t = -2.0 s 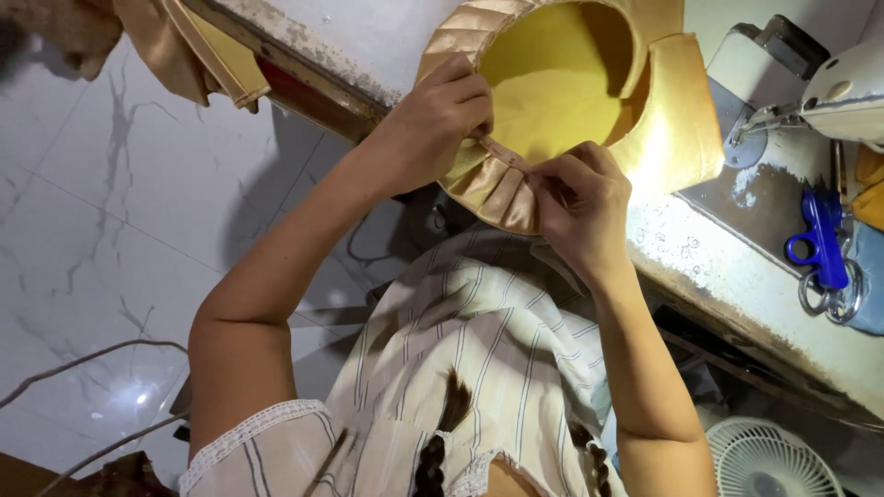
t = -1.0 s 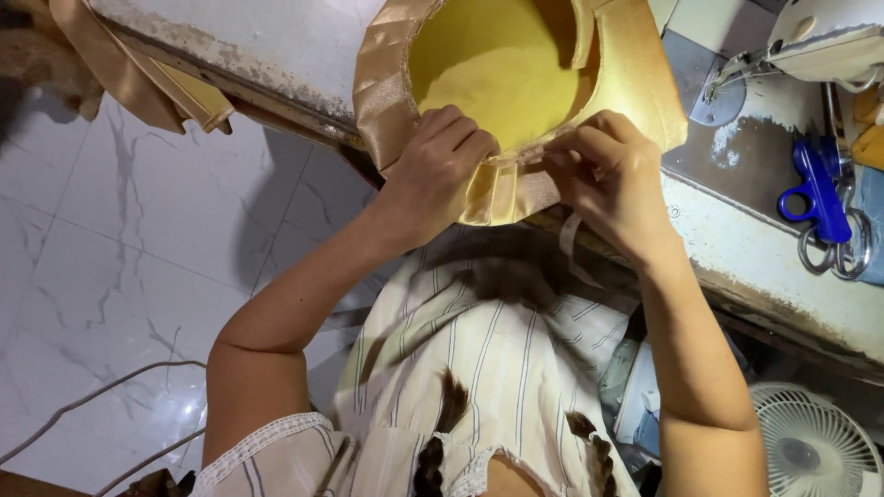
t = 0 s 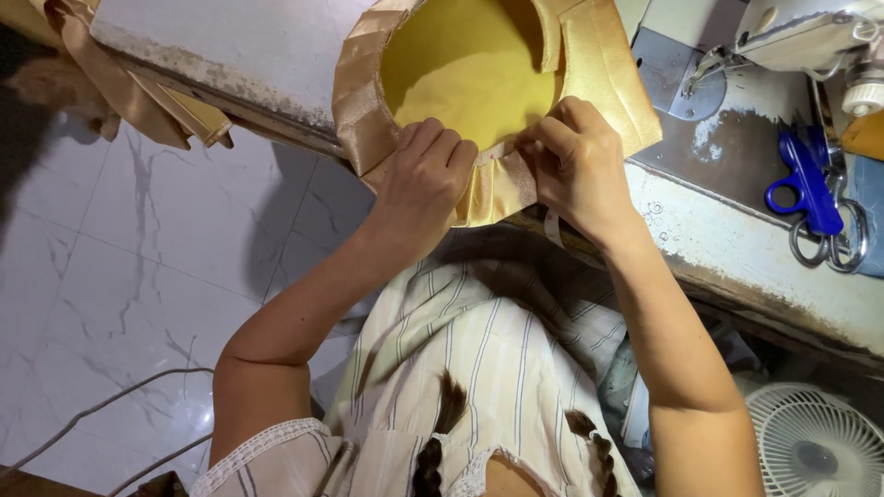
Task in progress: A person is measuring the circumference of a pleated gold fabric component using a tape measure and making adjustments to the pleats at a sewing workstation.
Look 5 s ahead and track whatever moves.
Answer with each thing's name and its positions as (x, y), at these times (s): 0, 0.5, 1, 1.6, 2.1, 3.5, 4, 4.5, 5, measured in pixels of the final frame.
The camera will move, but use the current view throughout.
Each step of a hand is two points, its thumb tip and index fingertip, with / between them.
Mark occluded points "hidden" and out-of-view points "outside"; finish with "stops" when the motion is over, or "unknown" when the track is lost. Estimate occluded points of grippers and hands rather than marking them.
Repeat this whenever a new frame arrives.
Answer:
pleated gold satin fabric piece: (486, 83) (483, 74) (474, 78) (523, 109) stops
pink-white tape measure: (500, 149) (522, 161) (539, 129) (539, 170) (537, 169) (588, 152) (590, 156) (458, 176) (574, 194)
left hand: (433, 170)/(463, 164) (493, 150)/(507, 137) (473, 155)/(505, 149) (472, 151)/(487, 166) (454, 144)/(475, 168) (519, 178)/(568, 170) (523, 173)/(561, 174) (536, 174)/(546, 192) (527, 181)/(562, 189)
right hand: (529, 143)/(526, 141) (535, 145)/(527, 144) (556, 126)/(545, 103) (576, 171)/(579, 168) (557, 172)/(579, 168) (631, 107)/(654, 125) (640, 123)/(632, 114) (579, 178)/(578, 165) (595, 191)/(591, 193)

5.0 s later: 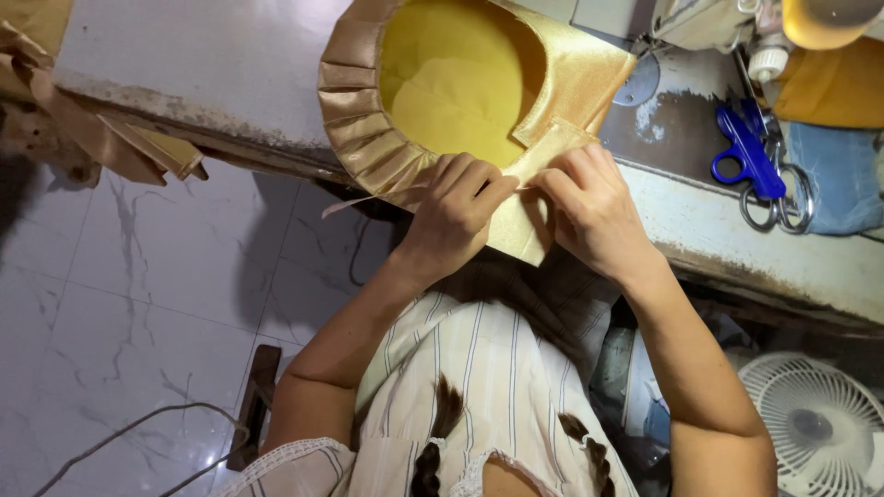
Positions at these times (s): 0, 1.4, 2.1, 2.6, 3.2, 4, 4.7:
pleated gold satin fabric piece: (467, 110) (400, 82) (397, 59) (402, 62) stops
pink-white tape measure: (522, 186) (413, 161) (388, 150) (382, 147) (383, 148) (359, 141) (378, 143)
left hand: (478, 179)/(510, 183) (408, 204)/(402, 174) (390, 189)/(382, 164) (352, 140)/(360, 126) (367, 137)/(366, 143) (317, 142)/(334, 122) (362, 136)/(370, 136)
right hand: (541, 181)/(538, 184) (436, 155)/(437, 149) (409, 144)/(413, 146) (412, 146)/(411, 147) (387, 144)/(390, 139) (376, 136)/(379, 145) (379, 137)/(383, 147)

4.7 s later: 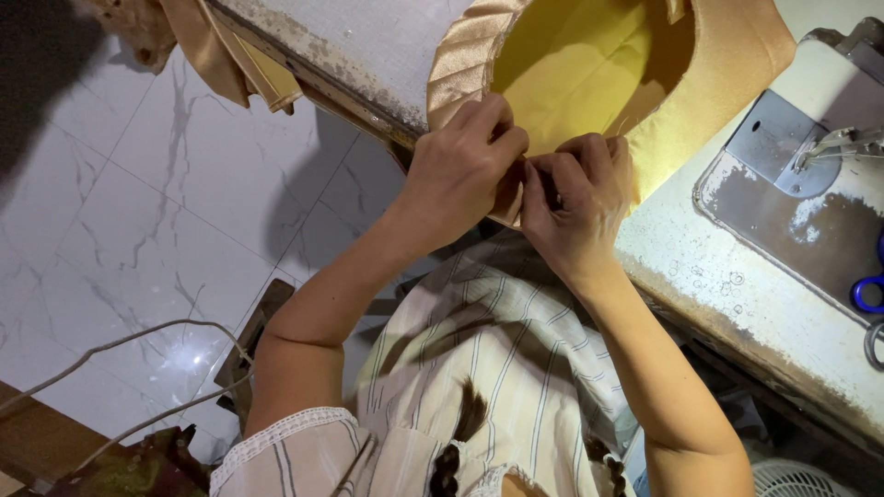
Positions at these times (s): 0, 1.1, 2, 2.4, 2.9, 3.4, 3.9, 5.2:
pleated gold satin fabric piece: (597, 83) (598, 77) (593, 72) (590, 76) (585, 73) (575, 62) (580, 70) (591, 88)
pink-white tape measure: (525, 160) (531, 167) (561, 218) (575, 241) (569, 241) (558, 244) (562, 245) (584, 171)
left hand: (508, 145)/(518, 148) (512, 137)/(514, 147) (519, 148)/(561, 129) (524, 151)/(555, 150) (552, 152)/(550, 150) (529, 152)/(543, 151) (541, 177)/(574, 143) (550, 151)/(570, 160)
right hand: (531, 155)/(533, 168) (542, 171)/(555, 165) (547, 180)/(562, 168) (569, 177)/(578, 172) (562, 175)/(574, 168) (563, 175)/(576, 175) (563, 186)/(574, 171) (601, 167)/(594, 157)

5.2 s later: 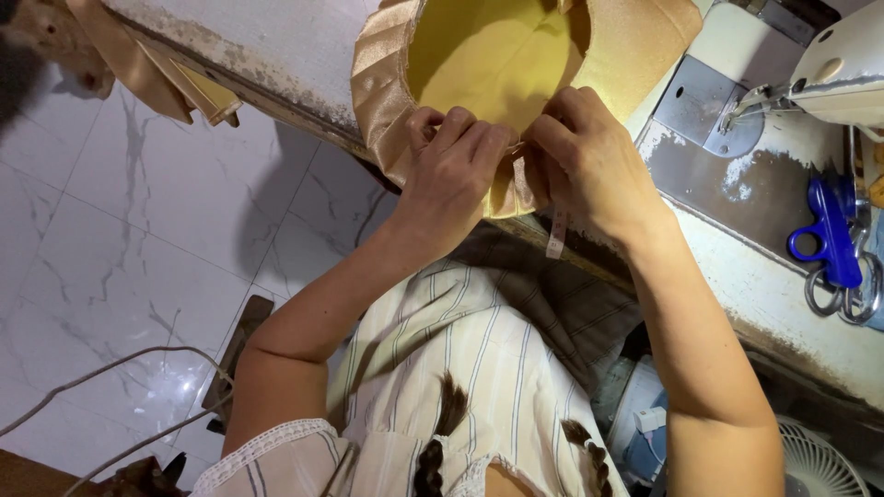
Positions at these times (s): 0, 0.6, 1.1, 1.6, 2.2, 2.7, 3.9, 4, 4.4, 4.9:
pleated gold satin fabric piece: (514, 72) (510, 56) (507, 50) (540, 109) (539, 112) (541, 111) (535, 108) (536, 107) (542, 110) (562, 132)
pink-white tape measure: (519, 155) (555, 230) (547, 122) (524, 182) (530, 184) (531, 181) (575, 183) (580, 180) (582, 182) (560, 200)
left hand: (484, 139)/(502, 145) (506, 154)/(535, 99) (512, 140)/(529, 118) (478, 159)/(497, 160) (474, 161)/(499, 166) (474, 162)/(498, 168) (530, 180)/(559, 184) (530, 180)/(560, 185) (522, 182)/(560, 188) (529, 180)/(522, 196)
right hand: (538, 149)/(528, 140) (535, 170)/(539, 143) (564, 118)/(565, 100) (555, 186)/(565, 186) (570, 182)/(578, 189) (558, 182)/(572, 195) (608, 190)/(610, 185) (619, 185)/(620, 184) (610, 176)/(612, 172) (579, 213)/(588, 218)

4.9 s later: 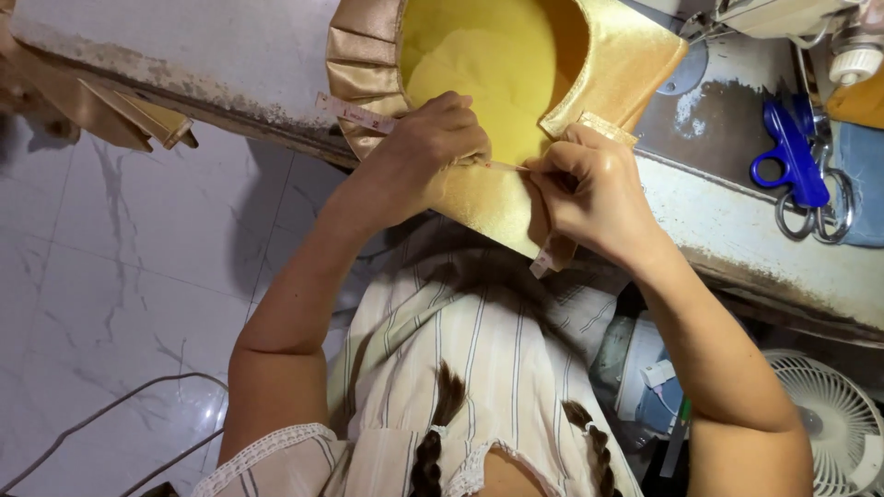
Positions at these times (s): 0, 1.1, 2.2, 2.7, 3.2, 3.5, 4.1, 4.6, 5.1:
pink-white tape measure: (506, 166) (562, 157) (577, 137) (574, 136) (572, 139) (572, 141) (566, 144) (575, 135) (536, 191)
left hand: (472, 151)/(466, 168) (512, 168)/(536, 169) (493, 175)/(544, 173) (494, 176)/(542, 173) (494, 176)/(542, 173) (497, 174)/(540, 173) (489, 175)/(536, 173) (496, 170)/(546, 167) (526, 195)/(531, 167)
right hand: (529, 176)/(537, 179) (597, 162)/(593, 156) (615, 97)/(620, 102) (611, 96)/(615, 102) (613, 98)/(616, 105) (620, 99)/(620, 109) (617, 98)/(621, 109) (614, 92)/(615, 102) (660, 196)/(658, 209)

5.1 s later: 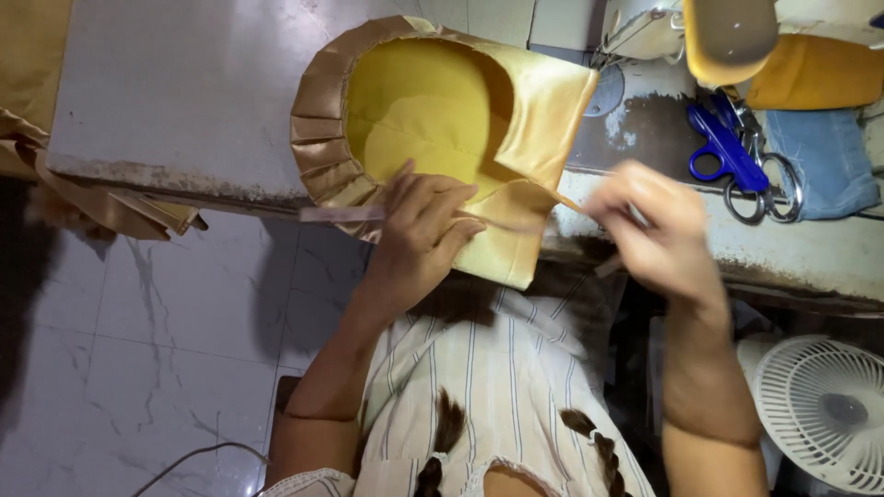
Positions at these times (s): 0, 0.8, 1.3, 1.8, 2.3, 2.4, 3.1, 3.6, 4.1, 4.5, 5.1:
pleated gold satin fabric piece: (442, 141) (434, 198) (444, 201) (471, 210) (477, 226) (477, 226) (482, 227) (545, 269) (546, 290) (580, 307) (607, 300)
pink-white tape measure: (483, 217) hidden hidden hidden hidden hidden hidden hidden hidden hidden (417, 308)
left hand: (477, 221)/(475, 196) (505, 269)/(487, 248) (497, 234)/(505, 226) (554, 254)/(527, 253) (552, 277)/(524, 287) (550, 276)/(521, 288) (554, 274)/(537, 286) (527, 331)/(485, 261) (542, 332)/(509, 273) (550, 358)/(513, 300) (570, 350)/(543, 341)
right hand: (593, 202)/(591, 214) (540, 161)/(566, 114) (588, 219)/(565, 192) (583, 219)/(599, 209) (607, 233)/(629, 234) (606, 234)/(629, 236) (568, 257)/(609, 199) (637, 306)/(632, 284) (632, 285)/(655, 282) (643, 306)/(693, 281) (677, 277)/(673, 273)

